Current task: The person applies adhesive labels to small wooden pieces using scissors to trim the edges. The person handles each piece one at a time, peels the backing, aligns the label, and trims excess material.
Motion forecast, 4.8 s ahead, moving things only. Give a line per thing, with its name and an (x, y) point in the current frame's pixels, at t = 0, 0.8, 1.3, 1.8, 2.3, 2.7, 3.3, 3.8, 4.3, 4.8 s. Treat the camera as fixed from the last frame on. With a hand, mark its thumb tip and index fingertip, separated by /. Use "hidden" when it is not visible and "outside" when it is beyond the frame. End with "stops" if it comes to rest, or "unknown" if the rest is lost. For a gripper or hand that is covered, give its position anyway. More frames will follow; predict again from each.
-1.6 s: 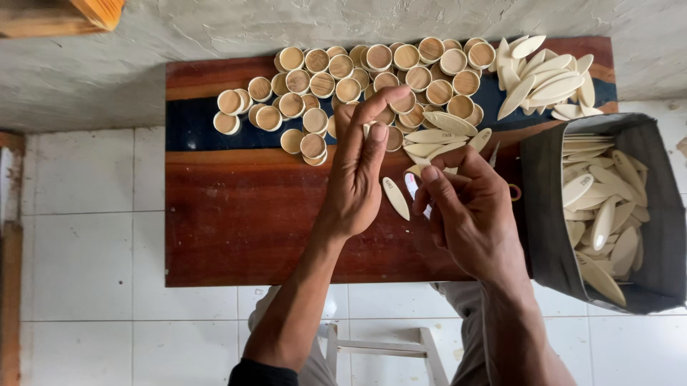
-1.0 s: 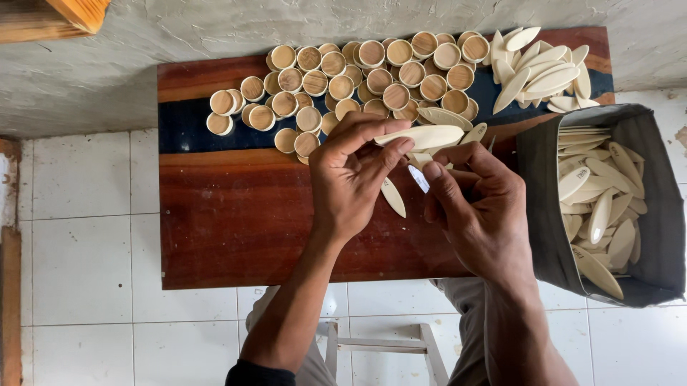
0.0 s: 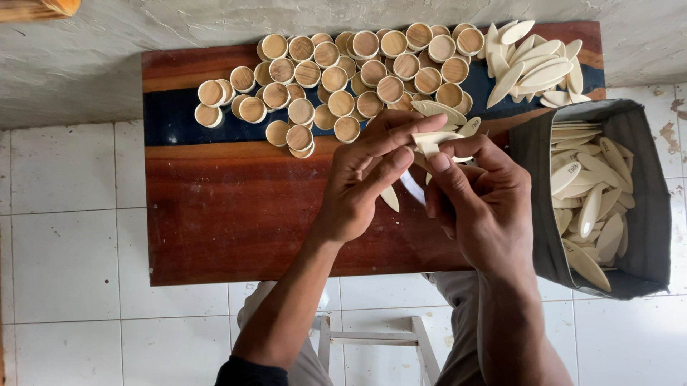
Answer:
pale oval wooden piece: (432, 138) (438, 143) (437, 144) (437, 145) (438, 146) (439, 147) (437, 147) (439, 147) (441, 148) (432, 153)
roll of beige tape: (425, 184) (422, 190) (420, 190) (419, 191) (419, 192) (419, 193) (417, 194) (417, 195) (418, 195) (416, 200)
left hand: (406, 152)/(438, 118) (418, 155)/(441, 130) (412, 154)/(437, 127) (414, 156)/(436, 129) (413, 157)/(438, 130) (415, 159)/(438, 130) (417, 160)/(439, 135) (419, 158)/(440, 138) (420, 161)/(442, 143) (413, 163)/(442, 136)

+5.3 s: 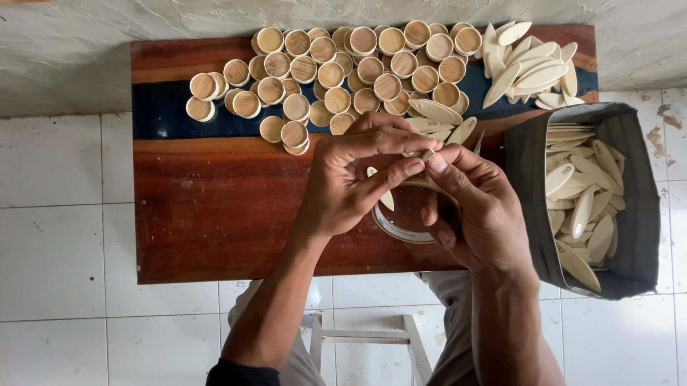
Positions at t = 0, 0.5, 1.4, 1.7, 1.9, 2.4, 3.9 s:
pale oval wooden piece: (428, 154) (431, 152) (436, 147) (435, 152) (446, 140) (472, 115) (441, 113)
roll of beige tape: (414, 208) (420, 197) (437, 193) (430, 180) (445, 172) (454, 177) (421, 159)
left hand: (418, 164)/(429, 141) (422, 159)/(437, 141) (424, 163)/(444, 109) (419, 158)/(435, 125) (418, 174)/(421, 121) (439, 162)/(413, 98) (444, 169)/(447, 161)
right hand: (434, 159)/(427, 175) (436, 156)/(433, 164) (455, 151)/(465, 117) (466, 153)/(465, 140) (498, 142)/(498, 130) (525, 136)/(536, 132) (463, 135)/(465, 136)

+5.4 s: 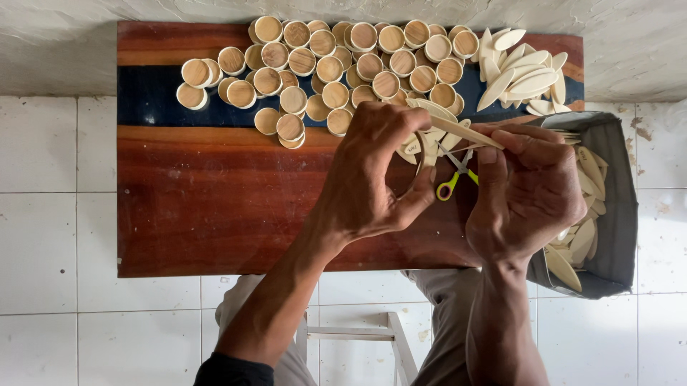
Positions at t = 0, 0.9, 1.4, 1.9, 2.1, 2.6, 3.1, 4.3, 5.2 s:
pale oval wooden piece: (464, 132) (456, 145) (450, 153) (446, 156) (442, 157) (449, 165) (451, 166) (454, 175) (455, 178)
roll of beige tape: (413, 161) (399, 165) (396, 173) (389, 182) (386, 185) (384, 201) stops
left hand: (432, 174)/(429, 129) (434, 153)/(421, 154) (426, 157)/(404, 177) (422, 158)/(400, 181) (418, 157)/(398, 183) (422, 168)/(401, 189) (422, 171)/(406, 188) (428, 178)/(410, 196) (429, 180)/(408, 203)
right hand: (493, 146)/(500, 144) (485, 148)/(500, 156) (476, 154)/(487, 151) (471, 154)/(483, 152) (465, 160)/(478, 153) (471, 172)/(474, 156) (474, 171)/(478, 160) (476, 179)/(484, 175) (470, 183)/(487, 176)

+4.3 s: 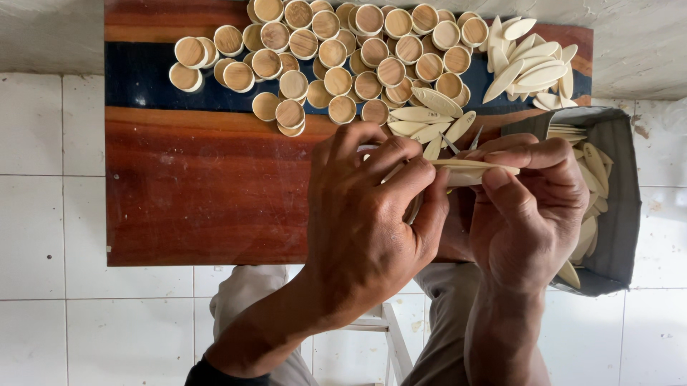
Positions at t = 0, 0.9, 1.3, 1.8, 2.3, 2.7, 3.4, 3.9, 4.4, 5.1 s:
pale oval wooden piece: (471, 167) (472, 171) (467, 169) (468, 170) (463, 170) (461, 168) (458, 173) (458, 175) (464, 172) (472, 159)
left hand: (445, 170)/(425, 188) (447, 173)/(423, 196) (442, 173)/(420, 192) (444, 175)/(423, 193) (441, 171)/(418, 192) (438, 175)/(420, 190) (431, 175)/(416, 190) (435, 174)/(414, 201) (443, 172)/(421, 190) (432, 191)/(409, 163)
right hand: (492, 173)/(500, 168) (485, 176)/(503, 169) (485, 176)/(496, 167) (487, 177)/(505, 172) (480, 178)/(496, 174) (483, 175)/(497, 170) (473, 181)/(489, 178) (466, 177)/(494, 183) (465, 178)/(486, 175) (481, 170)/(510, 173)

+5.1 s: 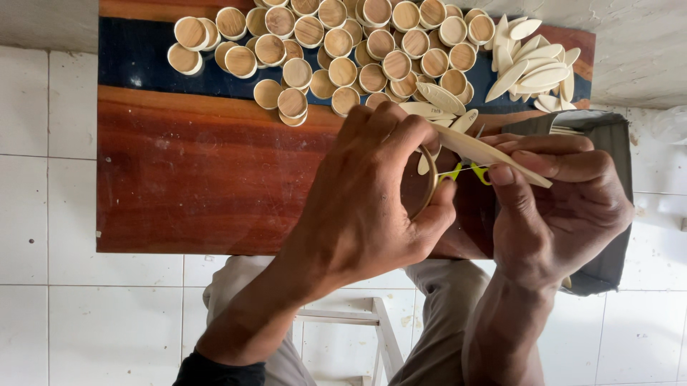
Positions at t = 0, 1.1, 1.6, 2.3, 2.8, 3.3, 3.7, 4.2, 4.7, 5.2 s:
pale oval wooden piece: (486, 154) (504, 148) (500, 155) (486, 151) (481, 150) (474, 157) stops
roll of beige tape: (410, 180) (400, 163) (389, 160) (391, 155) (388, 158) stops
left hand: (447, 184)/(426, 155) (451, 164)/(399, 170) (421, 166)/(403, 169) (410, 162)/(406, 157) (417, 171)/(406, 155) (454, 164)/(431, 159) (455, 168)/(432, 169) (452, 162)/(432, 162) (453, 158)/(432, 160) (457, 155)/(424, 164)
right hand: (496, 165)/(524, 169) (522, 158)/(554, 168) (520, 162)/(548, 166) (505, 158)/(529, 154) (495, 157)/(524, 155) (500, 161)/(518, 157) (499, 162)/(521, 161) stops

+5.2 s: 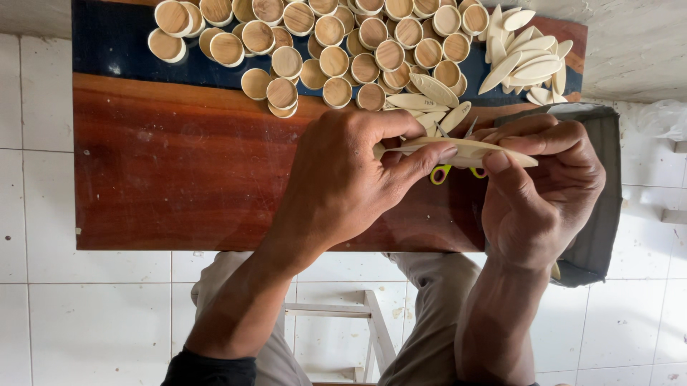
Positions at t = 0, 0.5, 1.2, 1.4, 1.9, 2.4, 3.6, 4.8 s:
pale oval wooden piece: (469, 152) (475, 157) (479, 162) stops
roll of beige tape: (379, 152) (384, 163) (384, 166) (386, 166) stops
left hand: (453, 148)/(419, 157) (461, 164)/(435, 149) (463, 168)/(437, 157) (464, 165)/(439, 155) (464, 161)/(435, 157) (462, 158)/(433, 160) (446, 167)/(413, 163) (449, 162)/(410, 170)
right hand: (493, 155)/(518, 155) (481, 159)/(496, 148) (493, 173)/(513, 163) (493, 172)/(512, 162) (496, 173)/(512, 161) (493, 170)/(509, 161) (474, 170)/(486, 158) (480, 167)/(490, 155)

